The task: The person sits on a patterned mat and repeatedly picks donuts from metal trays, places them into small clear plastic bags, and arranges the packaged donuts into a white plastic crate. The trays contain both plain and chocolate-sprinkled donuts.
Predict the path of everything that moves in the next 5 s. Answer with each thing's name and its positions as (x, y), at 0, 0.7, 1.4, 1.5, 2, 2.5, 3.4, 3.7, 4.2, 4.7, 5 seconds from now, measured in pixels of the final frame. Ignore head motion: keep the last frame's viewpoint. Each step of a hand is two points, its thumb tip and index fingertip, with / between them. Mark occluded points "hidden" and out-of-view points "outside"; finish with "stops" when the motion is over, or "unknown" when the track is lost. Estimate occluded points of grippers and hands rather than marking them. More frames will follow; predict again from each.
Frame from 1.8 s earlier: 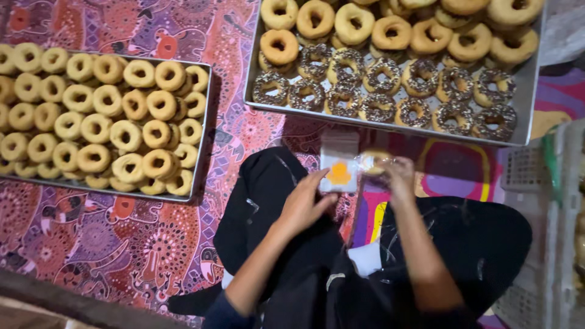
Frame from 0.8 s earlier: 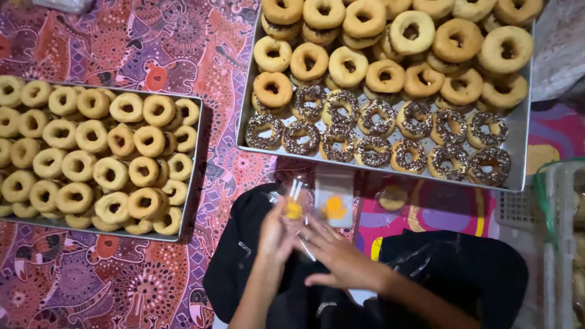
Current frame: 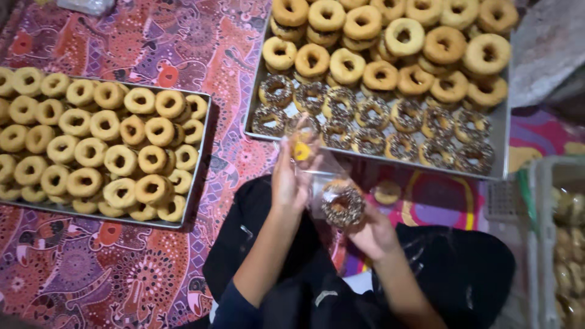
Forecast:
chocolate sprinkle donut: (343, 206) (368, 225) (373, 269) (379, 278) (349, 271) (323, 265) (384, 205) (396, 192) stops
chocolate sprinkle donut: (443, 45) (443, 45) (443, 45) (443, 45) (443, 45) (443, 45) (443, 45) (443, 45) (443, 45) (448, 44) (402, 198)
clear bag with yellow logo: (309, 160) (358, 202) (372, 254) (378, 266) (349, 264) (322, 262) (383, 204) (396, 192) stops
clear bag with yellow logo: hidden hidden hidden hidden hidden hidden hidden (335, 201) (319, 204) (296, 197) (347, 178)
left hand: (285, 145)/(302, 135) (370, 209)/(370, 190) (366, 237)/(376, 236) (375, 252)/(384, 252) outside/(374, 326) (303, 252)/(308, 249) (331, 204)/(321, 176) (325, 211)/(320, 178) (300, 187)/(324, 186) (281, 186)/(302, 182) (324, 160)/(346, 150)
right hand: (363, 196)/(343, 180) (383, 245)/(393, 206) (407, 257)/(405, 241) (395, 277)/(393, 259) (374, 316)/(367, 278) (344, 245)/(332, 246) (382, 194)/(393, 194) (319, 188)/(324, 192) (336, 263)/(328, 246) (453, 63)/(458, 51) (437, 206)/(412, 185)

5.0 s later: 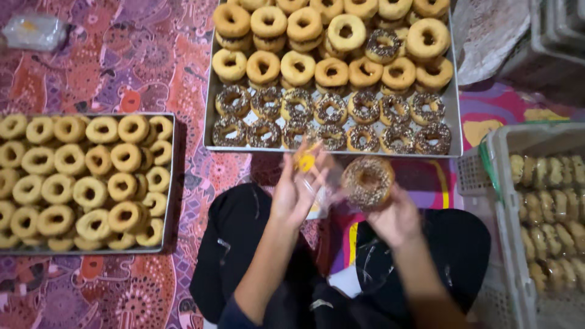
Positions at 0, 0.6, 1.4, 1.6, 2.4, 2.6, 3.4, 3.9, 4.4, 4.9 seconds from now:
chocolate sprinkle donut: (367, 183) (349, 220) (357, 284) (323, 285) (269, 227) (269, 241) (391, 222) outside (527, 317) hidden
clear bag with yellow logo: (311, 171) (340, 202) (354, 276) (323, 281) (268, 225) (268, 240) (387, 221) outside (523, 315) hidden
left hand: (285, 157)/(307, 144) (346, 200)/(339, 174) (344, 269)/(350, 266) (318, 269)/(328, 261) (254, 247)/(257, 244) (259, 254)/(255, 244) (360, 234)/(365, 218) (354, 249)/(362, 228) (336, 241)/(342, 224) (312, 213)/(296, 181)
right hand: (396, 184)/(373, 168) (363, 239)/(370, 203) (354, 264)/(358, 255) (398, 228)/(403, 225) (296, 233)/(292, 230) (287, 238)/(285, 236) (398, 235)/(395, 205) outside outside/(529, 306) (345, 203)/(340, 190)

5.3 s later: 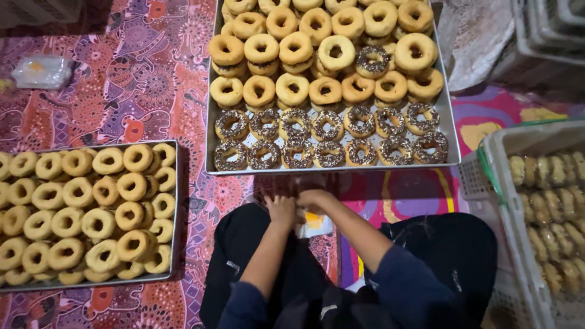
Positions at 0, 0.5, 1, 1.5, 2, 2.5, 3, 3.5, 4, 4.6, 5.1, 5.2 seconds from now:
chocolate sprinkle donut: (415, 52) (415, 52) (409, 117) (354, 237) (333, 211) (338, 264) (331, 311) (320, 293) (260, 274) (361, 199) stops
clear bag with yellow logo: (313, 218) (274, 208) (295, 199) (341, 214) (327, 210) (338, 258) (331, 310) (320, 293) (260, 274) (361, 199) stops
clear bag with yellow logo: hidden hidden hidden hidden hidden hidden hidden hidden hidden (315, 224) (306, 214) (310, 217)
left hand: (301, 220)/(293, 191) (263, 201)/(281, 196) (273, 192)/(298, 187) (345, 214)/(342, 195) (334, 221)/(336, 210) (330, 245)/(337, 237) (340, 302)/(350, 302) (302, 264)/(311, 256) (251, 295)/(247, 287) (300, 225)/(296, 197) (292, 204)/(269, 185) (287, 217)/(273, 201)
right hand: (297, 193)/(300, 194) (356, 164)/(354, 155) (413, 131)/(415, 113) (373, 232)/(357, 220) (347, 248)/(389, 195) (366, 242)/(366, 234) (407, 242)/(397, 216) (323, 270)/(320, 268) (276, 275)/(283, 271) (321, 212)/(320, 204) (315, 206)/(316, 205) (332, 225)/(331, 219)

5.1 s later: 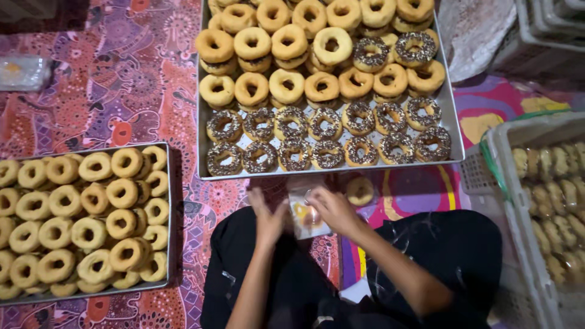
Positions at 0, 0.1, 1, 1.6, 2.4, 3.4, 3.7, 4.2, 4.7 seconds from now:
chocolate sprinkle donut: (414, 48) (414, 48) (409, 41) (371, 223) (365, 256) (352, 307) (309, 283) (285, 262) (363, 191)
clear bag with yellow logo: (303, 210) (307, 213) (255, 206) (330, 200) (359, 249) (351, 304) (309, 282) (285, 262) (363, 191)
left hand: (289, 200)/(264, 181) (283, 214)/(269, 198) (256, 211)/(266, 201) (327, 197)/(340, 186) (346, 243)/(340, 226) (339, 295)/(359, 298) (279, 267)/(286, 265) (275, 286)/(271, 271) (307, 227)/(296, 189)
right hand: (312, 202)/(313, 200) (330, 221)/(329, 215) (406, 60)/(443, 4) (370, 239)/(421, 208) (368, 245)/(367, 237) (341, 324)/(335, 309) (313, 258)/(307, 255) (298, 261)/(298, 247) (316, 199)/(322, 198)

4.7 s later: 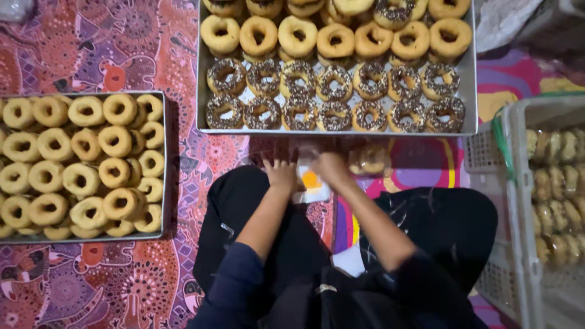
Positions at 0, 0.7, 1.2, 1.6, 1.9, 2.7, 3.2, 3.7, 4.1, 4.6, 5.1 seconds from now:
chocolate sprinkle donut: (394, 11) (394, 11) outside (357, 179) (342, 184) (359, 228) (337, 281) (315, 254) (255, 233) (328, 192) (359, 153)
clear bag with yellow logo: (311, 178) (298, 172) (276, 164) (317, 156) (333, 176) (360, 220) (341, 286) (315, 255) (255, 234) (328, 192) (359, 153)
left hand: (305, 187)/(296, 148) (281, 161)/(296, 156) (261, 156)/(279, 150) (292, 147)/(311, 135) (333, 168)/(320, 149) (343, 206)/(352, 208) (335, 274)/(348, 273) (290, 230)/(300, 229) (242, 253)/(243, 253) (280, 258)/(277, 239) (288, 252)/(287, 236)
right hand: (316, 159)/(322, 159) (312, 219)/(302, 191) (368, 8)/outside (353, 197)/(419, 142) (350, 207)/(404, 159) (381, 222)/(374, 207) (397, 232)/(394, 194) (320, 222)/(308, 225) (277, 238)/(275, 237) (332, 191)/(340, 174) (359, 151)/(363, 152)

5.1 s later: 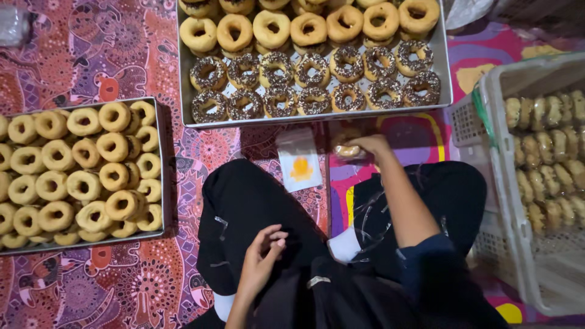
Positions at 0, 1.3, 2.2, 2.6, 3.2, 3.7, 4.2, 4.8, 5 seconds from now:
chocolate sprinkle donut: (419, 14) (419, 14) (419, 14) (419, 14) (419, 14) (417, 26) (381, 131) (334, 173) (333, 170)
clear bag with yellow logo: hidden hidden hidden hidden (305, 182) (261, 170) (283, 147) (325, 171) (333, 177)
left hand: (280, 243)/(279, 229) (282, 199)/(287, 186) (258, 210)/(265, 198) (292, 178)/(280, 158) (292, 174)/(275, 153) (244, 158)/(258, 150) (263, 141)/(285, 133) (325, 168)/(330, 155) (330, 183)/(320, 161)
right hand: (348, 146)/(352, 148) (540, 247)/outside outside (370, 165)/(366, 155) (292, 156)/(292, 153) (391, 58)/(395, 36) (399, 126)/(384, 115) (345, 205)/(354, 168) (350, 210)/(356, 190)

